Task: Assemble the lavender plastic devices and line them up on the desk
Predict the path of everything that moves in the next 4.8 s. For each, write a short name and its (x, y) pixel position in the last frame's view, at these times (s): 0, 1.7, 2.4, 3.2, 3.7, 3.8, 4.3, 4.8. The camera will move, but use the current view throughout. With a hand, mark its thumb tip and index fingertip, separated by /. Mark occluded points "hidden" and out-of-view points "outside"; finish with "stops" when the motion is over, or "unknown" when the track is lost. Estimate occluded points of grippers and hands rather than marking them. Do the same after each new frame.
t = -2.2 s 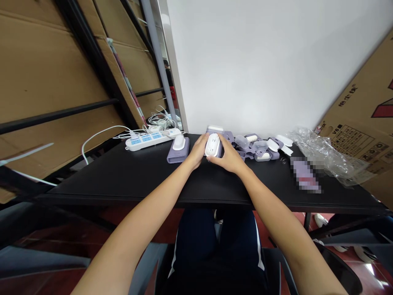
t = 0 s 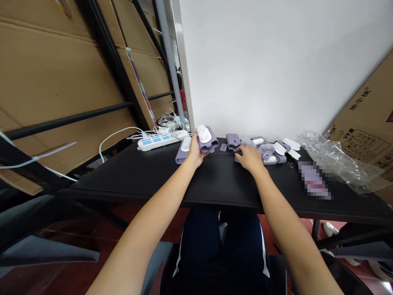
lavender device body with white oval mount: (206, 138) (209, 146) (207, 148) (206, 144) stops
small flat lavender plate: (223, 147) (223, 147) (223, 147) (218, 175) (213, 155) (214, 154) (220, 137) (214, 134)
metal coil spring: hidden hidden hidden (230, 130) (228, 131) (227, 131) (225, 132) (221, 141)
left hand: (198, 130)/(206, 135) (204, 135)/(205, 138) (200, 139)/(199, 133) (231, 156)/(228, 163) (207, 131)/(214, 144) (206, 131)/(212, 143) (218, 138)/(219, 140) (211, 136)/(214, 137)
right hand: (237, 153)/(237, 151) (235, 151)/(235, 150) (239, 145)/(236, 145) (243, 137)/(241, 136) (220, 153)/(218, 155) (218, 154)/(218, 157) (235, 143)/(233, 134) (231, 150)/(224, 141)

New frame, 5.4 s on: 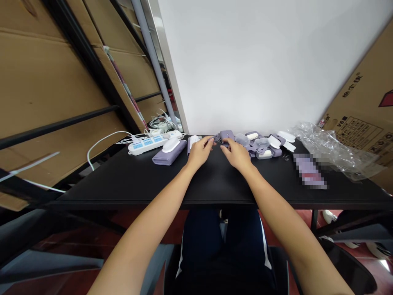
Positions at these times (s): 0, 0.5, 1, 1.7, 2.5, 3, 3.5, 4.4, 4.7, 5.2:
small flat lavender plate: (217, 138) (216, 140) (218, 140) (216, 141) (214, 140) (219, 143) stops
metal coil spring: hidden hidden hidden hidden hidden (220, 162) (223, 167) (215, 167) (214, 161) (213, 154)
left hand: (213, 139)/(217, 139) (212, 139)/(217, 138) (214, 141)/(218, 139) (213, 143)/(214, 143) (212, 144)/(215, 137) (215, 144)/(220, 140) (221, 147)/(219, 143) (221, 146)/(219, 140) stops
right hand: (222, 147)/(221, 141) (222, 146)/(219, 141) (224, 145)/(222, 142) (220, 148)/(220, 145) (220, 146)/(219, 143) (227, 139)/(225, 142) (224, 144)/(222, 149) (221, 146)/(219, 147) (222, 144)/(222, 145) (223, 142)/(221, 144)

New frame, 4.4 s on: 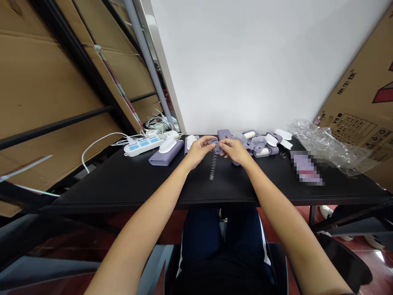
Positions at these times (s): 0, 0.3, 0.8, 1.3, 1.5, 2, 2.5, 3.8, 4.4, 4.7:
small flat lavender plate: (217, 146) (217, 144) (217, 144) (219, 145) (213, 142) (207, 139) (198, 131) (196, 131) (199, 132) (201, 134)
metal coil spring: (213, 166) (211, 161) (211, 153) (219, 149) (217, 147) (214, 142) stops
lavender plastic end sleeve: (236, 161) (236, 161) (236, 161) (236, 161) (236, 161) (229, 157) (230, 146) (225, 146) stops
left hand: (218, 145)/(216, 139) (217, 142)/(217, 137) (217, 143)/(215, 139) (218, 145)/(218, 141) (213, 142)/(210, 139) (209, 142)/(205, 139) (204, 131)/(201, 134) (204, 131)/(199, 127) (206, 133)/(203, 129) (209, 135)/(205, 129)
right hand: (219, 145)/(216, 146) (220, 143)/(219, 144) (220, 141)/(218, 143) (221, 140)/(219, 144) (233, 134)/(230, 138) (229, 162)/(222, 154) (229, 135)/(231, 130) (224, 152)/(220, 143) stops

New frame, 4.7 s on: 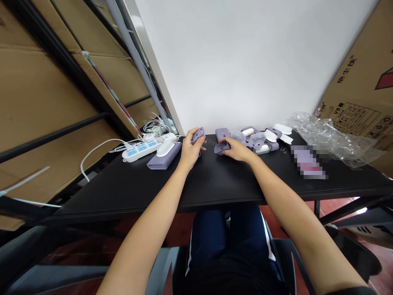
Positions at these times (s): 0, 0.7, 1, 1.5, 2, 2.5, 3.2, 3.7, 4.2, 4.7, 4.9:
small flat lavender plate: (198, 134) (199, 136) (199, 136) (199, 135) (199, 135) (200, 134) (205, 136) (205, 136) (196, 132) (210, 142) (210, 142)
lavender plastic end sleeve: (222, 147) (222, 148) (222, 149) (221, 152) (220, 152) (219, 156) (221, 151) (223, 152) (219, 152) (234, 134) (237, 134)
left hand: (205, 135)/(201, 130) (207, 138)/(203, 130) (207, 137)/(203, 130) (204, 137)/(203, 131) (206, 137)/(203, 128) (201, 133)/(203, 130) (207, 136)/(208, 133) (207, 136)/(207, 133) (194, 130)/(197, 134) (192, 142)/(190, 137) (199, 147)/(186, 135)
right hand: (223, 153)/(218, 143) (223, 152)/(219, 143) (223, 153)/(217, 142) (223, 156)/(216, 146) (220, 157)/(215, 148) (216, 149)/(214, 150) (222, 149)/(219, 147) (222, 148)/(221, 147) (217, 156)/(218, 145) (231, 127)/(232, 129) (235, 126)/(235, 130)

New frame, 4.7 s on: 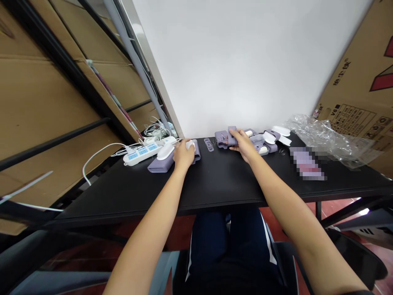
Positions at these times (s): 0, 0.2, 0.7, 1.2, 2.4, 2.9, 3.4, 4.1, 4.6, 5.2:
lavender device body with white oval mount: (193, 150) (193, 148) (190, 142) (194, 141) (194, 142) (192, 142) stops
lavender plastic end sleeve: (232, 136) (235, 136) (235, 136) (232, 134) (228, 135) (223, 141) (224, 139) (229, 136) (228, 137) (223, 140)
left hand: (192, 145)/(190, 140) (199, 150)/(186, 138) (186, 137)/(187, 138) (188, 134)/(190, 136) (190, 135)/(191, 138) (189, 135)/(186, 138) (192, 135)/(183, 135) (189, 136)/(181, 136) (187, 136)/(178, 137) (188, 136)/(183, 138)
right hand: (229, 129)/(231, 132) (234, 128)/(234, 132) (233, 126)/(234, 133) (232, 122)/(229, 130) (223, 131)/(229, 127) (217, 138)/(222, 133) (218, 137)/(224, 132) (223, 133)/(229, 130) (222, 133)/(229, 131) (218, 137)/(226, 132)

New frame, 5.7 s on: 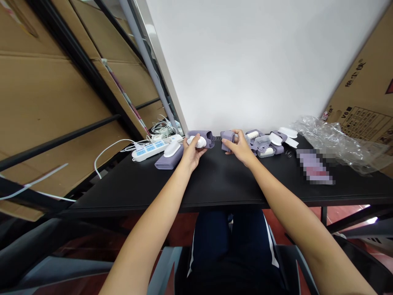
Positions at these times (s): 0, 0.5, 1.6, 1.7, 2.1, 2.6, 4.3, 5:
lavender device body with white oval mount: (200, 140) (200, 141) (205, 140) (205, 140) (205, 140) (206, 141) (197, 157) (189, 150)
lavender plastic end sleeve: (228, 141) (225, 142) (224, 144) (224, 144) (225, 142) (225, 144) (200, 168) hidden
left hand: (199, 134)/(191, 134) (201, 134)/(192, 134) (208, 136)/(193, 133) (208, 136)/(193, 133) (208, 136)/(194, 132) (209, 137)/(194, 133) (197, 146)/(200, 139) (211, 154)/(212, 150)
right hand: (221, 140)/(230, 134) (218, 144)/(226, 136) (217, 146)/(223, 138) (217, 146)/(222, 138) (218, 145)/(224, 136) (218, 147)/(223, 137) (217, 158)/(215, 157) (220, 145)/(219, 140)

